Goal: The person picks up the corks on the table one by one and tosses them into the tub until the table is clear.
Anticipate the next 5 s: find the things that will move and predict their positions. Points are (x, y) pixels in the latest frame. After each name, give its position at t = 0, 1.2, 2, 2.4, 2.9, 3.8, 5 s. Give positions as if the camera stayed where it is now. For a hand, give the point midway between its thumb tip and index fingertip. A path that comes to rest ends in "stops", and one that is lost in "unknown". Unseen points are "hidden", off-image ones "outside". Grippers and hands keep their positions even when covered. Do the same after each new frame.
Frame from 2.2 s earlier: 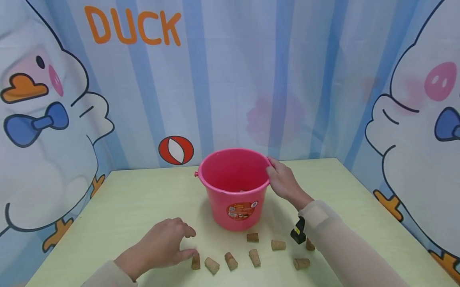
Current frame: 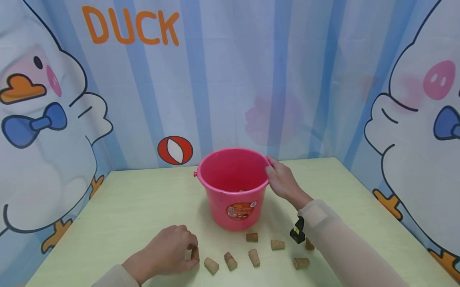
dark brown cork: (195, 254) (201, 237) (204, 225) (208, 217) (211, 207) (217, 191) (226, 180)
left hand: (197, 250) (205, 235) (208, 224) (212, 215) (216, 204) (221, 189) (226, 182)

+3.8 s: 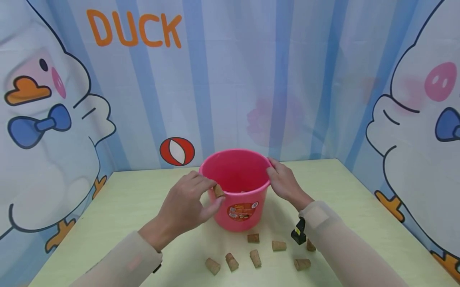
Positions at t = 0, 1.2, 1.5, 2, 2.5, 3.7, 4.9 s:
dark brown cork: (218, 191) (227, 181) (227, 182) hidden hidden hidden hidden
left hand: (222, 189) (227, 183) (228, 181) (227, 179) (225, 182) (222, 205) (222, 237)

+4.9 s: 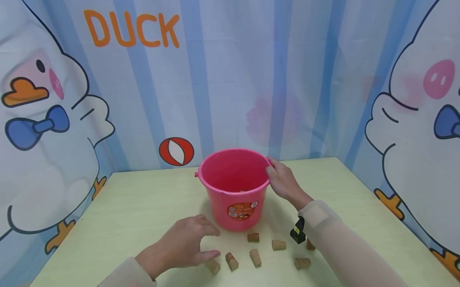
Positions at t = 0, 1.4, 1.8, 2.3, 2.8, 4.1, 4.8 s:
light tan cork: (213, 266) (213, 266) (213, 266) (213, 266) (213, 266) (217, 243) (219, 230)
left hand: (221, 237) (217, 257) (218, 259) (217, 260) (216, 259) (221, 240) (224, 228)

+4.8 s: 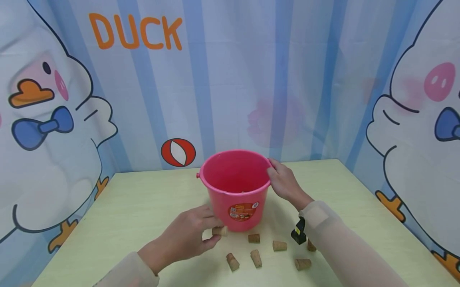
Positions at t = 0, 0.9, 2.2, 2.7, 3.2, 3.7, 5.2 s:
light tan cork: (220, 230) (224, 220) (228, 195) (230, 186) (232, 179) (232, 179) hidden
left hand: (225, 229) (227, 219) (230, 195) (229, 185) (230, 180) (229, 180) (231, 193)

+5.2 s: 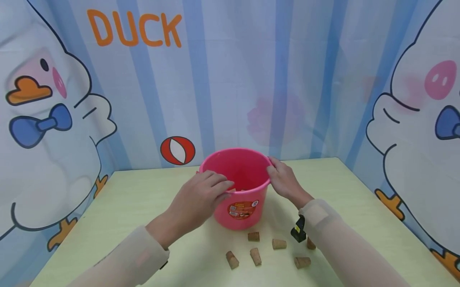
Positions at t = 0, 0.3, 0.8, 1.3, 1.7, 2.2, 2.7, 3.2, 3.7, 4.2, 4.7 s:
left hand: (231, 191) (230, 195) (230, 204) (230, 213) (231, 219) (233, 230) (233, 241) (234, 250) (234, 254) stops

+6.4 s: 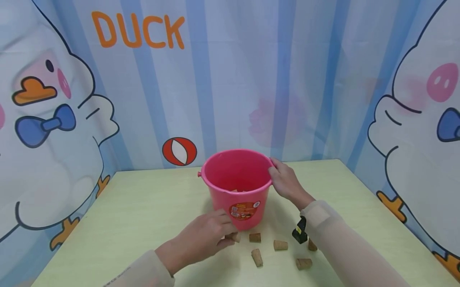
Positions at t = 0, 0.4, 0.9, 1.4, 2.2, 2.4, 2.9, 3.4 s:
two-tone brown cork: (234, 237) (235, 231) (234, 226) (236, 216) (235, 202) (235, 199) (237, 190) (237, 185)
left hand: (237, 235) (238, 230) (237, 223) (237, 215) (236, 202) (235, 198) (237, 191) (236, 186)

